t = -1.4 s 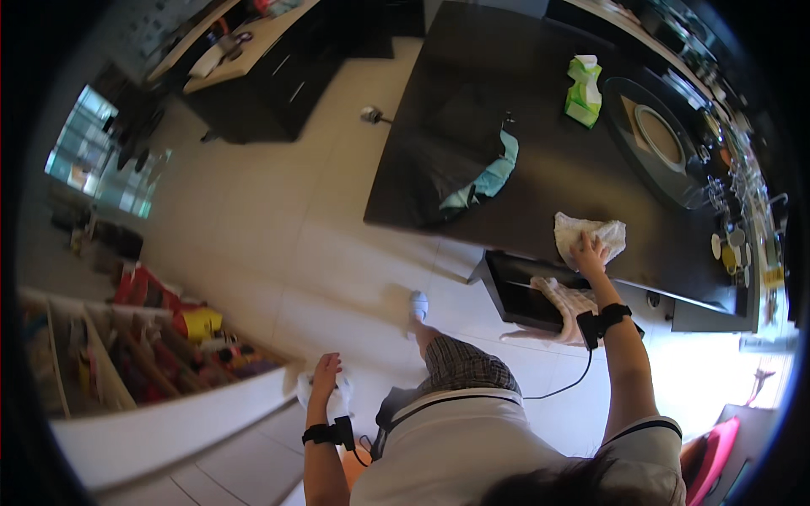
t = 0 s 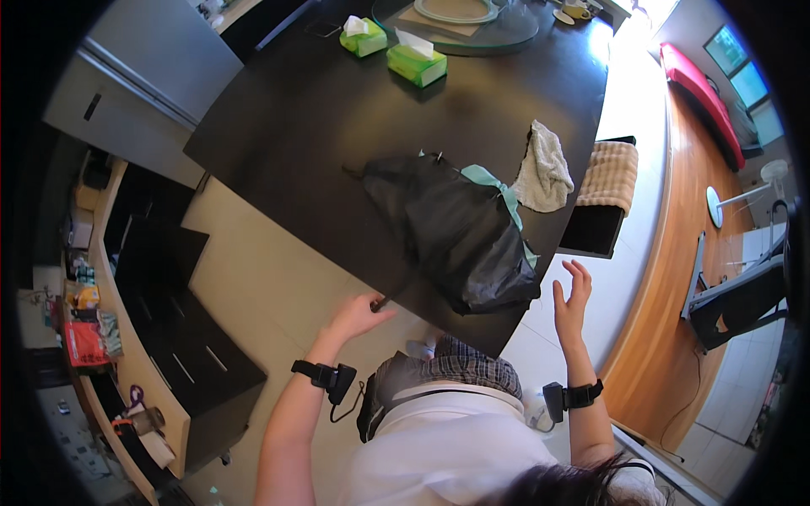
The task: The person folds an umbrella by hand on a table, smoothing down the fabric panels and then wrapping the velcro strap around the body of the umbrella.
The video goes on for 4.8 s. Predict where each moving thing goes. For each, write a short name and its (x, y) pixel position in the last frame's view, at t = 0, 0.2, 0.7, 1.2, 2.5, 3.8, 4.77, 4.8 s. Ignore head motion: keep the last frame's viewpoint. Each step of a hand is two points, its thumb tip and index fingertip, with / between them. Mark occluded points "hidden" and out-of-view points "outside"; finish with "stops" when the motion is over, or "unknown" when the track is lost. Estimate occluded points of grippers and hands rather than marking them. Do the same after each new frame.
black and teal folding umbrella: (453, 230) (450, 233) (449, 219) (463, 234) (447, 188) (449, 288) (460, 259) (460, 259)
left hand: (393, 310)/(379, 304) (395, 305)/(386, 309) (398, 290)/(402, 303) (413, 289)/(395, 296) (416, 262)/(414, 260) (390, 299)/(388, 283) (385, 272)/(383, 279) (387, 271)/(386, 278)
right hand: (556, 281)/(566, 262) (531, 256)/(537, 235) (470, 304)/(471, 298) (423, 281)/(416, 281) (435, 356)/(441, 337) (510, 347)/(511, 348) (509, 355)/(522, 332) (497, 361)/(508, 336)

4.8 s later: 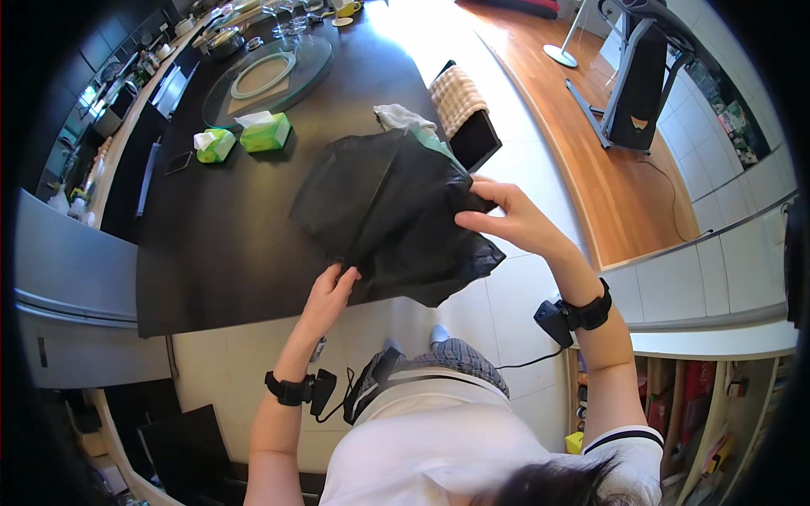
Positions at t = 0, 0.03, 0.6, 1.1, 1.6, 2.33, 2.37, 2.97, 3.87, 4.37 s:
black and teal folding umbrella: (392, 213) (392, 212) (393, 211) (402, 216) (401, 195) (406, 134) (402, 132) (346, 158) (374, 194) (363, 208)
left hand: (354, 268)/(358, 277) (354, 266)/(358, 275) (367, 267)/(364, 270) (381, 268)/(377, 265) (373, 257)/(375, 263) (365, 243)/(302, 195) (361, 237)/(299, 185) (348, 229)/(334, 201) (371, 293)/(345, 269) (364, 290)/(329, 271)
right hand: (465, 213)/(464, 203) (461, 221)/(458, 212) (447, 220)/(436, 222) (437, 191)/(428, 213) (477, 287)/(468, 279) (417, 189)/(420, 167) (410, 190)/(414, 168) (365, 226)/(363, 201) (374, 225)/(385, 210) (359, 250)/(371, 233)

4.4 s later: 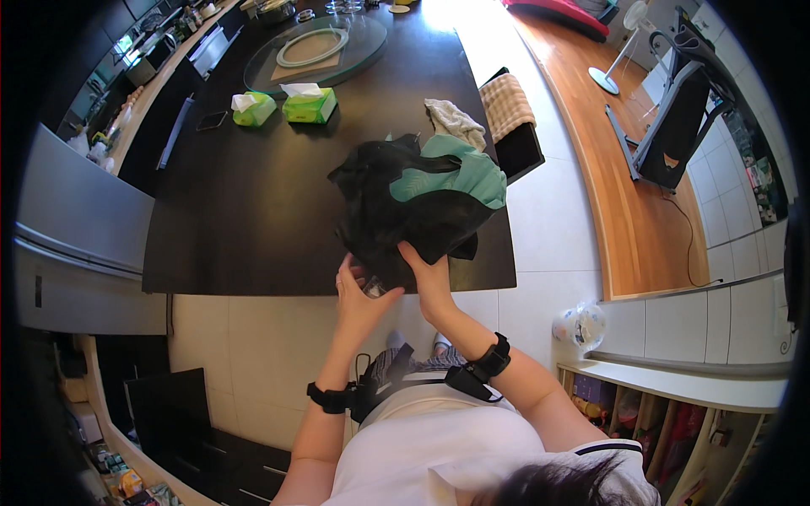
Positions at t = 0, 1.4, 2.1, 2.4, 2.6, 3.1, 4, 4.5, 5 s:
black and teal folding umbrella: (411, 200) (405, 235) (396, 242) (397, 242) (399, 241) (394, 242) (392, 243) (397, 245) (403, 231)
left hand: (397, 282)/(362, 257) (407, 280)/(415, 284) (419, 283)/(421, 291) (423, 286)/(420, 296) (425, 284)/(423, 293) (415, 288)/(399, 290) (391, 289)/(380, 283) (418, 298)/(388, 291) (414, 290)/(403, 288)
right hand: (402, 242)/(413, 225) (461, 254)/(464, 252) (378, 213)/(404, 198) (390, 219)/(401, 220) (396, 234)/(406, 237) (389, 210)/(396, 216) (367, 216)/(382, 237) (346, 207)/(347, 181) (409, 288)/(424, 305)

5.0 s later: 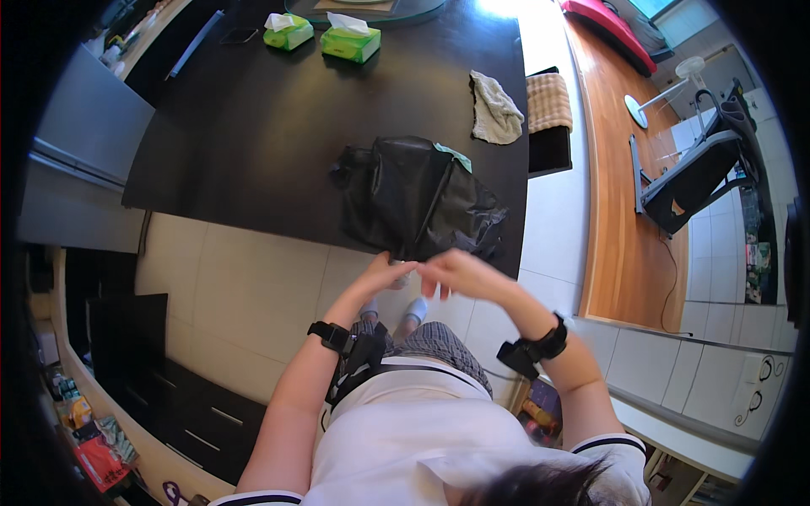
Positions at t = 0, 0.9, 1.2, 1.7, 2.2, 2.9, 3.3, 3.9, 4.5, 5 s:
black and teal folding umbrella: (418, 196) (415, 199) (408, 191) (398, 194) (400, 209) (392, 216) (388, 215) (389, 206) (384, 217) (385, 216)
left hand: (415, 260)/(401, 254) (415, 260)/(404, 264) (404, 252)/(402, 257) (381, 251)/(383, 260) (390, 268)/(387, 261) (395, 270)/(394, 257) (395, 270)/(392, 261) (396, 271)/(391, 260) (318, 233)/(324, 237) (326, 229)/(330, 222)
right hand: (418, 258)/(428, 279) (408, 259)/(407, 261) (405, 254)/(412, 259) (434, 161)/(448, 129) (369, 152)/(386, 140) (327, 173)/(327, 160) (318, 220)/(317, 213) (315, 152)/(335, 140) (307, 177)/(327, 163) (315, 204)/(332, 191)

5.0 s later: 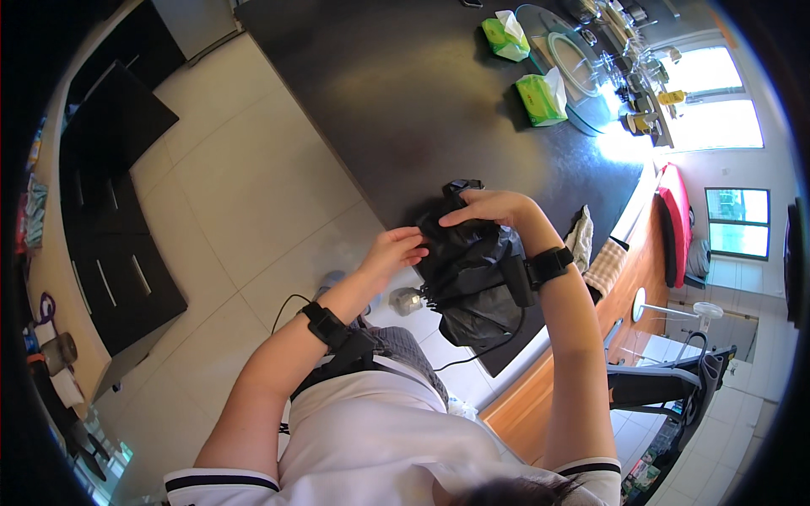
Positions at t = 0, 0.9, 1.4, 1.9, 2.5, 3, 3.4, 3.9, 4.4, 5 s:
black and teal folding umbrella: (475, 272) (470, 263) (470, 265) (479, 264) (482, 266) (468, 260) (473, 265) (483, 272) (492, 281) (479, 273)
left hand: (417, 233)/(421, 228) (417, 221)/(415, 227) (414, 214)/(407, 222) (438, 238)/(430, 228) (435, 238)/(426, 233) (421, 227)/(411, 227) (428, 224)/(411, 227) (434, 233)/(428, 236) (459, 296)/(468, 289) (449, 296)/(462, 268)
right hand: (443, 216)/(450, 210) (455, 171)/(455, 176) (452, 165)/(458, 173) (500, 189)/(508, 193) (496, 181)/(496, 182) (471, 167)/(476, 169) (491, 169)/(496, 168) (530, 299)/(538, 304) (513, 288)/(516, 282) (506, 265)/(490, 262)

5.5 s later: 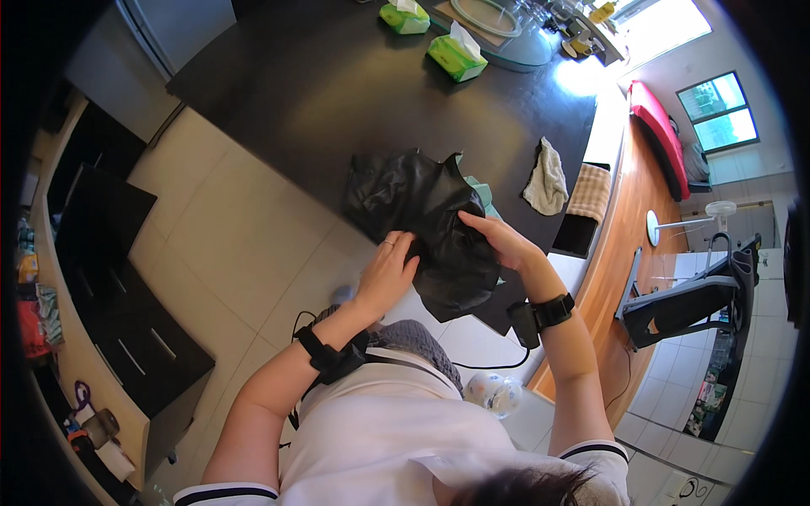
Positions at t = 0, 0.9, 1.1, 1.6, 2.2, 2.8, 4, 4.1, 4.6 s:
black and teal folding umbrella: (433, 231) (434, 222) (435, 225) (434, 226) (436, 229) (438, 226) (439, 216) (432, 216) (432, 217)
left hand: (414, 257)/(413, 234) (404, 228)/(403, 211) (407, 232)/(409, 225) (416, 236)/(425, 236) (389, 223)/(388, 228) (385, 214)/(372, 209) (412, 273)/(416, 268) (415, 270)/(419, 266) (439, 264)/(432, 272)
right hand: (463, 208)/(449, 224) (469, 204)/(450, 218) (475, 209)/(454, 219) (453, 200)/(441, 213) (457, 170)/(463, 181) (415, 142)/(429, 149) (507, 224)/(495, 216) (501, 230)/(486, 218) (501, 228)/(490, 215)

